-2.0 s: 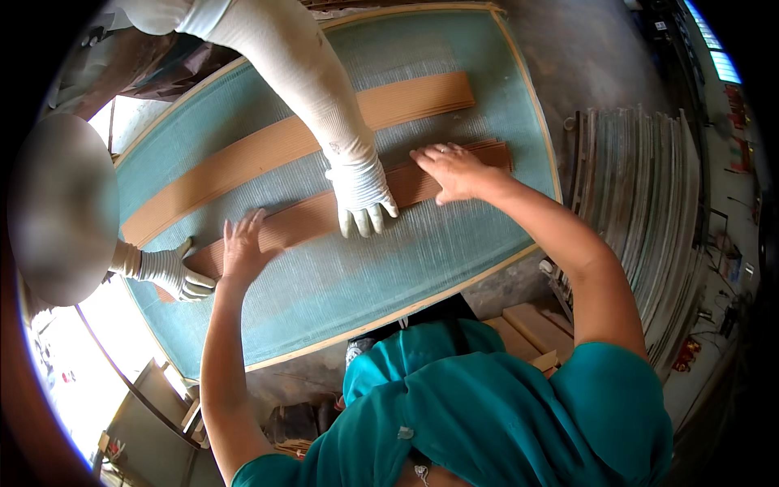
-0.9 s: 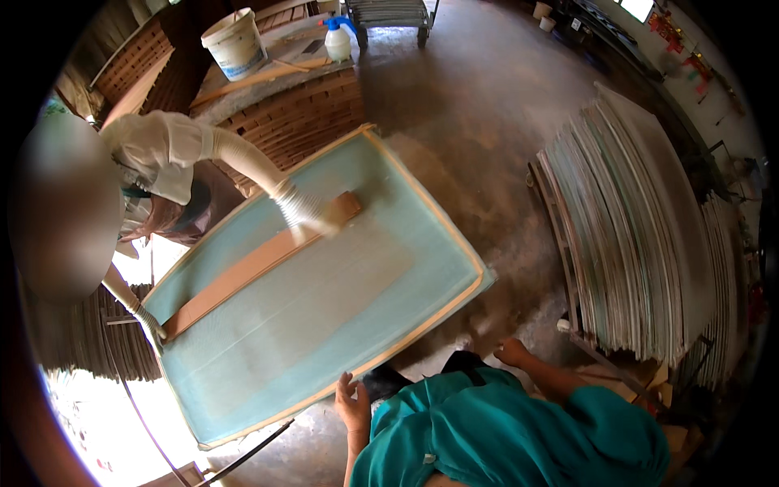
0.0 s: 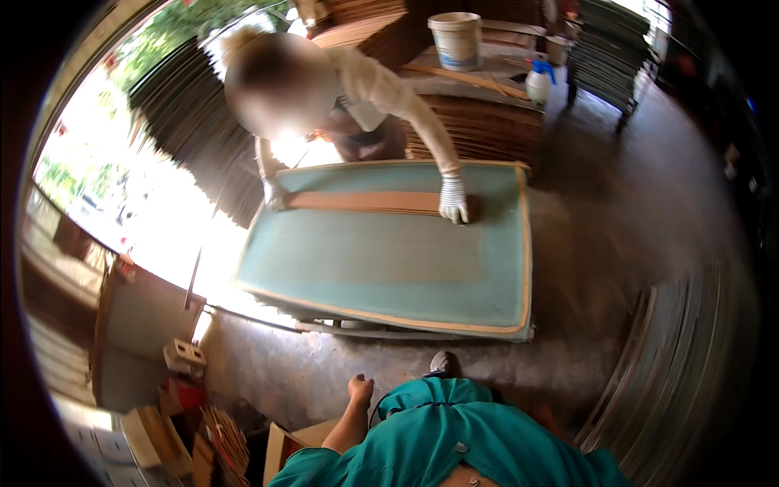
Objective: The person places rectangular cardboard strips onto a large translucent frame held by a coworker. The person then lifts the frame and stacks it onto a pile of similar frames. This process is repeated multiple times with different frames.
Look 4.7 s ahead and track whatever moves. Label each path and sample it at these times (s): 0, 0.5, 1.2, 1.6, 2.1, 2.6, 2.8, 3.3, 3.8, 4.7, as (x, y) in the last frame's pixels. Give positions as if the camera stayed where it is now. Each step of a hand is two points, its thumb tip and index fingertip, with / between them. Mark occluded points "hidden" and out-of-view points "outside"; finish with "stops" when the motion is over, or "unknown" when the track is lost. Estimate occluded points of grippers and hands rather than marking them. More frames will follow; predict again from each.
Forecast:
green mesh frame with yellow border: (392, 243) (392, 243) (392, 243) (374, 246) (411, 257) (528, 249) (566, 269) (658, 187) (755, 288) (691, 463)
left hand: (371, 381)/(363, 376) (360, 393)/(354, 390) (348, 336)/(351, 340) (327, 304)/(331, 308) (313, 315)/(320, 316) (547, 369)/(548, 337) (619, 394)/(616, 360) (523, 201)/(526, 182) (651, 228)/(644, 216) (709, 400)/(704, 393)
right hand: (529, 408)/(528, 411) (542, 327)/(539, 326) (530, 310)/(535, 318) (525, 321)/(523, 334) (561, 344)/(549, 354) (533, 452)/(519, 452) (530, 460)/(517, 458) (652, 409)/(639, 404) unknown

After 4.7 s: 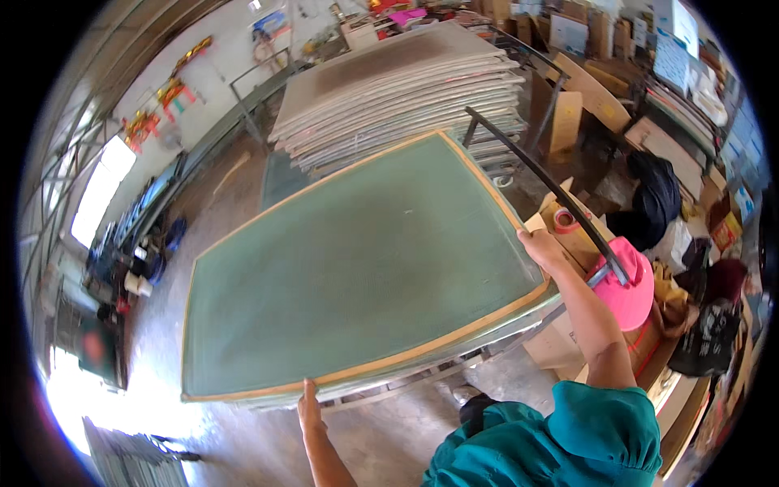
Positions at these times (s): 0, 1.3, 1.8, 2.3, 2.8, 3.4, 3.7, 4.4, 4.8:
green mesh frame with yellow border: (359, 274) (280, 426) stops

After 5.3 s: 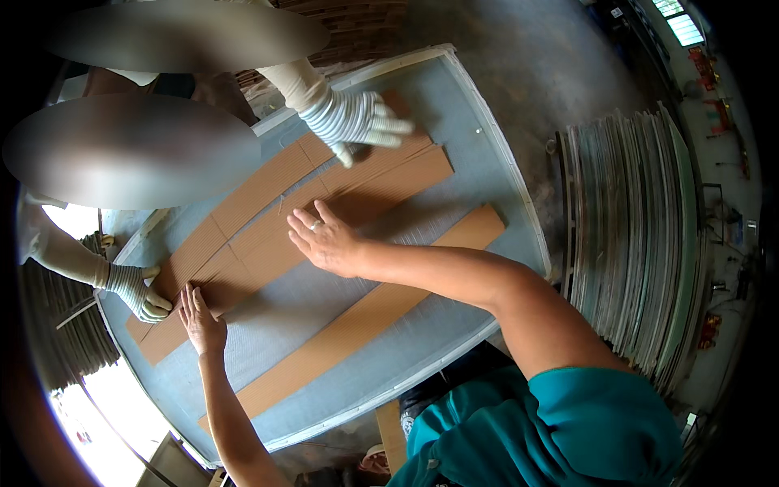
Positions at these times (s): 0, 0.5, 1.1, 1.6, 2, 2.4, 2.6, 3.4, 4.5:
brown cardboard strip: (287, 250) (293, 260) (289, 230) (268, 226) hidden hidden hidden hidden hidden
thin brown cardboard sliver: hidden hidden hidden hidden (384, 168) (370, 174) (419, 186) (595, 243) hidden
left hand: (209, 316)/(195, 289) (209, 331)/(189, 308) (206, 319)/(186, 288) (196, 320)/(180, 288) (277, 375)/(256, 349) (363, 426)/(342, 410) (359, 434)/(339, 422) (461, 373)/(455, 361) (530, 364)/(516, 362)
right hand: (318, 250)/(295, 227) (384, 200)/(380, 193) (375, 154)/(372, 150) (377, 147)/(371, 139) (412, 221)/(411, 220) (394, 175)/(388, 165) (395, 166)/(393, 162) (589, 220)/(588, 224) (549, 228)/(554, 237)

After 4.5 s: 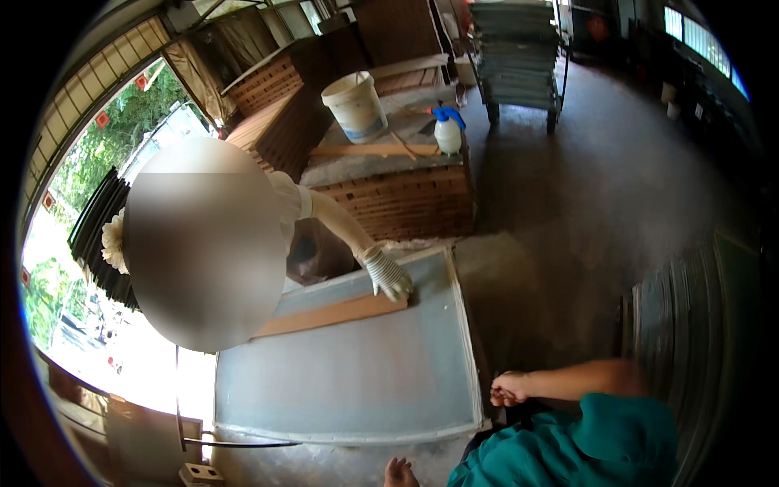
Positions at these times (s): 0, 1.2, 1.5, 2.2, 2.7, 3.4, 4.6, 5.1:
left hand: (406, 463)/(398, 456) (411, 457)/(402, 452) (388, 468)/(385, 462) (383, 482)/(381, 477) (381, 486)/(379, 481) outside/(371, 486) outside (368, 486)/(367, 482)
right hand: (488, 383)/(489, 391) (514, 367)/(514, 371) (520, 409)/(519, 409) (538, 452)/(536, 453) (542, 477)/(542, 473) (533, 449)/(534, 450) (524, 447)/(527, 446) (531, 451)/(532, 450)

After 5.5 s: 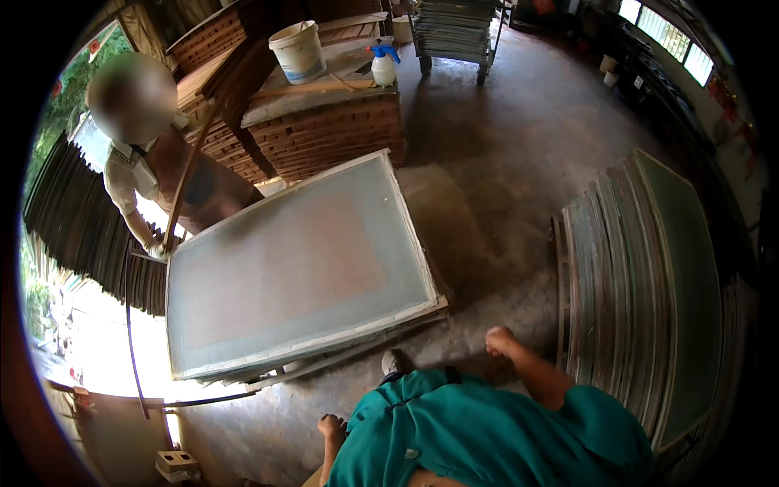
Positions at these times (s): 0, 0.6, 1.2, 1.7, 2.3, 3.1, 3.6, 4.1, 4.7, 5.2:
gray mesh frame with white border: (295, 268) (288, 271) (285, 275) (284, 269) (469, 223) (547, 122) (712, 237) (712, 337) (677, 244) (677, 244)
left hand: (333, 416)/(329, 411) (319, 402)/(316, 400) (285, 350)/(290, 355) (274, 362)/(279, 360) (535, 365)/(531, 345) (601, 145)/(581, 118) (630, 182)/(625, 175) (683, 281)/(675, 291) (645, 300)/(636, 312) (505, 356)/(496, 352)
right hand: (486, 342)/(487, 345) (433, 287)/(445, 277) (436, 276)/(445, 275) (497, 287)/(493, 294) (518, 437)/(506, 442) (599, 298)/(580, 301) (702, 376)/(688, 375) (687, 440)/(671, 450) (700, 385)/(700, 387) (610, 353)/(613, 342)

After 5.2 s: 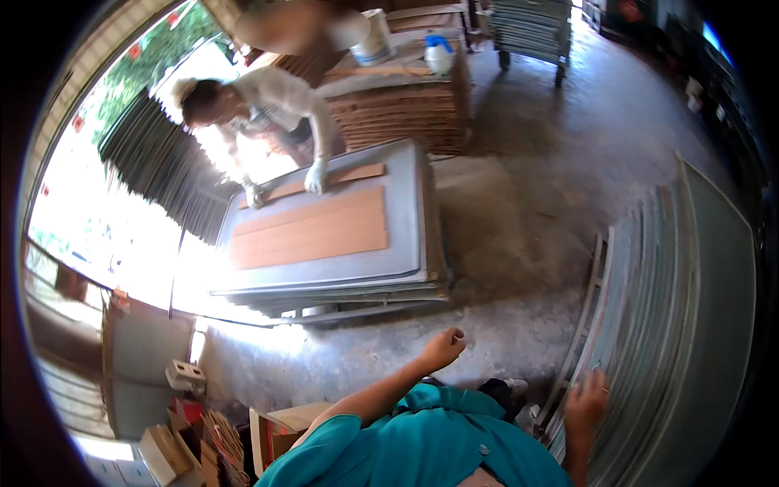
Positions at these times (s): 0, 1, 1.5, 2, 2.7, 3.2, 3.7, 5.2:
brown cardboard strip: (308, 252) (290, 240) (303, 233) (299, 230) (310, 191) (310, 191) (310, 191) hidden
left hand: (463, 343)/(459, 337) (301, 335)/(304, 338) (291, 321)/(294, 324) (275, 309)/(279, 311) (279, 286)/(283, 287) (307, 278)/(311, 279) (328, 328)/(329, 329) (293, 311)/(300, 319)
right hand: (578, 388)/(588, 378) (360, 256)/(361, 237) (365, 236)/(368, 217) (366, 242)/(357, 220) (377, 284)/(385, 271) (442, 330)/(452, 330) (490, 335)/(492, 338) (432, 248)/(439, 250)

